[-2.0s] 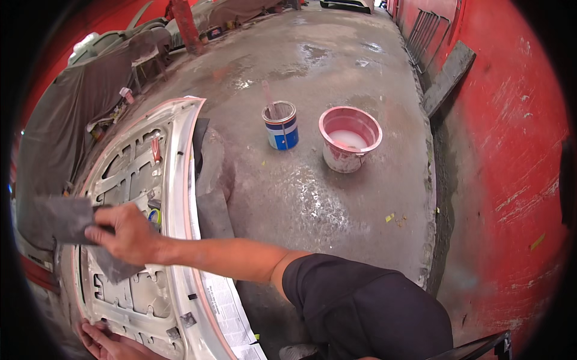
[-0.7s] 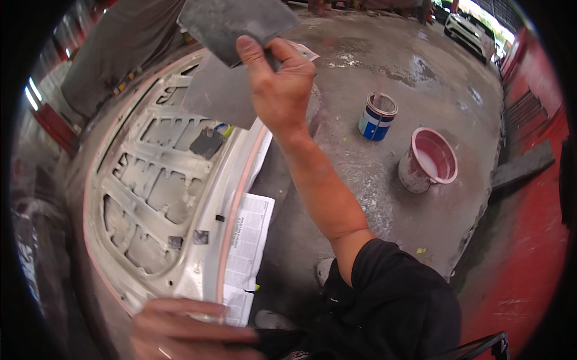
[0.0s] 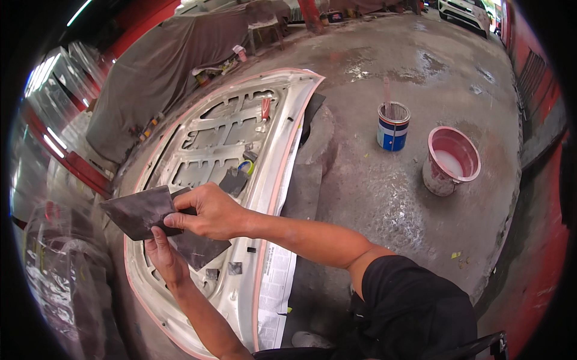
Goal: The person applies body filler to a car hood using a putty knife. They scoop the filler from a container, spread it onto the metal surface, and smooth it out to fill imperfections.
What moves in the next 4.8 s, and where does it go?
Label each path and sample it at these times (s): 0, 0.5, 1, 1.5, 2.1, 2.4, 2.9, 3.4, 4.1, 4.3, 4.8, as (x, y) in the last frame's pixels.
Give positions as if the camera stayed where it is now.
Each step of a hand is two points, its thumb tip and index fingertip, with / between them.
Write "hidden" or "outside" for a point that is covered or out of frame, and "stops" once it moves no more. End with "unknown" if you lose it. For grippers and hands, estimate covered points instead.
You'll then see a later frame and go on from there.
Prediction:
grey metal putty spreader: (140, 212) (141, 217) (174, 215) (189, 214) (168, 222) (148, 231) (170, 220) (193, 218) (177, 219) (158, 223) (151, 225)
grey metal putty spreader: (198, 241) (208, 179) (190, 168) (192, 174) (205, 213) (222, 227) (209, 151) (202, 160) (216, 150) (221, 152) (261, 169)
left hand: (151, 230)/(156, 214) (140, 226)/(143, 218) (162, 218)/(160, 210) (182, 214)/(178, 207) (160, 220)/(157, 214) (138, 227)/(134, 218) (157, 220)/(161, 206) (177, 217)/(184, 201) (162, 220)/(168, 206) (143, 224)/(147, 212) (134, 227)/(137, 215)
right hand: (170, 221)/(183, 220) (209, 170)/(201, 142) (193, 167)/(190, 147) (194, 170)/(190, 168) (198, 211)/(196, 205) (217, 227)/(220, 222) (210, 143)/(207, 130) (198, 150)/(190, 136) (212, 143)/(211, 131) (217, 161)/(216, 148) (263, 180)/(263, 177)

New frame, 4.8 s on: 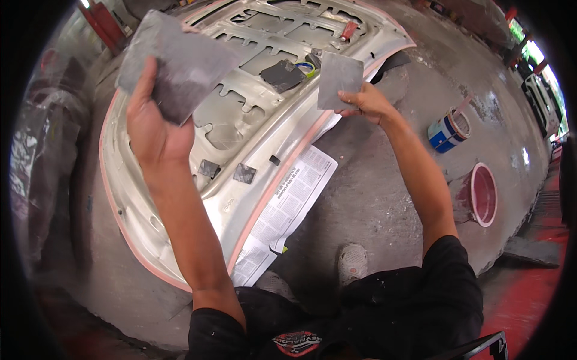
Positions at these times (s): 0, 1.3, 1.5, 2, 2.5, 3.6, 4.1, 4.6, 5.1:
grey metal putty spreader: (176, 67) (245, 198) (239, 202) (240, 201) (229, 206) stops
grey metal putty spreader: (341, 82) (313, 111) (319, 112) (313, 106) (305, 113) (314, 110) (323, 107) (307, 115) (320, 109)
left hand: (147, 60)/(161, 47) (223, 196)/(231, 181) (217, 197)/(220, 184) (219, 197)/(224, 184) (206, 200)/(209, 188) (207, 203)/(209, 189) (203, 203)/(206, 190) (202, 207)/(213, 189) (203, 205)/(212, 188)
right hand: (338, 93)/(335, 91) (326, 121)/(326, 116) (328, 122)/(327, 117) (325, 115)/(325, 110) (320, 120)/(322, 116) (326, 119)/(327, 115) (328, 118)/(330, 116) (319, 124)/(320, 118) (331, 119)/(332, 116)

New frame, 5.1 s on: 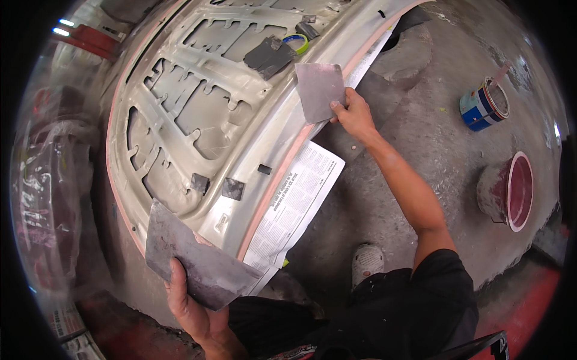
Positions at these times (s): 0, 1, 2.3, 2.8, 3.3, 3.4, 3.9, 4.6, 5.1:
grey metal putty spreader: (197, 256) (195, 256) (202, 259) (197, 259) (193, 260) (193, 261) (190, 264) (192, 263) (187, 264)
grey metal putty spreader: (320, 92) (300, 108) (180, 192) (175, 192) (172, 194) (173, 195) (168, 198) (171, 197) (164, 200)
left hand: (169, 265)/(179, 239) (168, 264)/(178, 240) (175, 267)/(180, 245) (170, 268)/(174, 244) (166, 270)/(172, 247) (167, 269)/(172, 246) (165, 273)/(169, 250) stops
right hand: (334, 104)/(337, 99) (317, 116)/(318, 109) (316, 201)/(309, 187) (309, 212)/(301, 196) (304, 157)/(315, 120) (296, 176)/(307, 137) (297, 167)/(300, 142) (290, 213)/(277, 199) (337, 135)/(331, 103)

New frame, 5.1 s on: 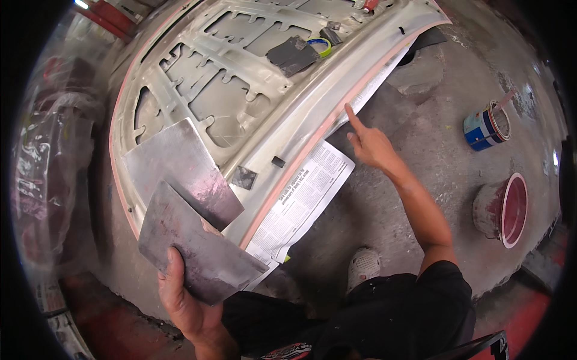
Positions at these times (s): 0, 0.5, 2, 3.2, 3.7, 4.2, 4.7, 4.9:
grey metal putty spreader: (197, 245) (199, 245) (188, 226) (170, 239) (207, 219) (336, 144) (382, 171) (368, 167)
grey metal putty spreader: (182, 174) (184, 174) (282, 151) (239, 238) (325, 85) (356, 208) (407, 170) (431, 176)
left hand: (168, 253)/(177, 229) (167, 253)/(177, 229) (172, 228)/(178, 212) (167, 257)/(169, 228) (212, 228)/(199, 211) (306, 141)/(334, 122) (372, 182)/(382, 159) (358, 161)/(354, 140)
right hand: (351, 138)/(349, 106) (328, 168)/(310, 145) (293, 155)/(277, 143) (258, 256)/(227, 254) (285, 133)/(281, 77) (342, 236)/(350, 196) (400, 189)/(412, 159) (423, 190)/(438, 161)

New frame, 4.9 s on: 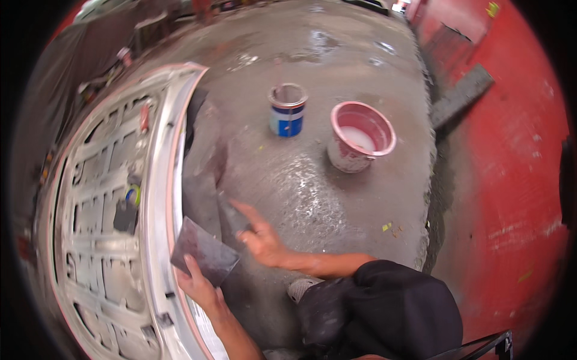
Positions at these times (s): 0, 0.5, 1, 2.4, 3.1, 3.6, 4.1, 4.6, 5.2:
grey metal putty spreader: (205, 252) (219, 251) (235, 259) (216, 259) (246, 248) (272, 255) (258, 253) (202, 256) (221, 255)
grey metal putty spreader: (234, 219) (244, 290) (227, 259) (242, 282) (256, 218) (266, 211) (265, 227) (284, 241) (264, 216)
left hand: (192, 257)/(184, 245) (203, 257)/(217, 234) (227, 261)/(231, 238) (189, 277)/(216, 242) (230, 249)/(231, 239) (262, 248)/(259, 242) (246, 247)/(245, 242) (191, 257)/(185, 249) (207, 257)/(206, 247)
right hand: (238, 233)/(230, 205) (263, 296)/(230, 296) (241, 280)/(218, 259) (258, 290)/(230, 276) (253, 219)/(251, 211) (259, 202)/(252, 217) (259, 229)/(252, 240) (266, 235)/(257, 243) (269, 213)/(263, 208)

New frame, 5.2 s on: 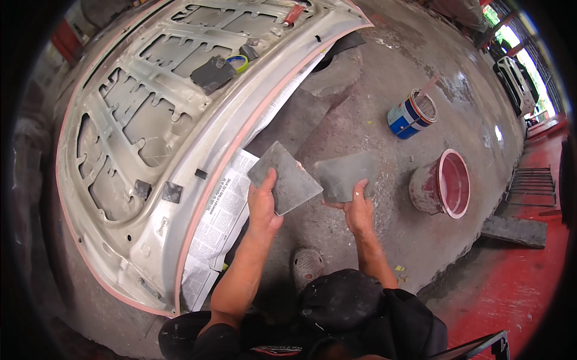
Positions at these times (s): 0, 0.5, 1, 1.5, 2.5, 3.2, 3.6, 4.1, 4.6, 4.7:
grey metal putty spreader: (285, 178) (295, 187) (292, 187) (292, 185) (303, 195) (279, 183) (285, 209) (279, 202) (271, 205) (270, 208)
grey metal putty spreader: (347, 176) (349, 182) (338, 190) (335, 194) (320, 227) (313, 224) (313, 212) (329, 190) (342, 100) (340, 100)
left hand: (272, 170)/(275, 160) (286, 179)/(287, 172) (286, 179)/(285, 171) (287, 178)/(284, 169) (303, 189)/(298, 176) (276, 171)/(276, 164) (292, 192)/(294, 183) (282, 191)/(285, 182) (273, 196)/(275, 191) (272, 198)/(274, 194)
right hand: (357, 179)/(350, 169) (340, 193)/(337, 181) (332, 200)/(329, 197) (327, 204)/(324, 203) (315, 231)/(312, 212) (322, 243)/(302, 225) (326, 229)/(314, 206) (334, 186)/(340, 175) (350, 96)/(353, 93) (347, 96)/(350, 94)

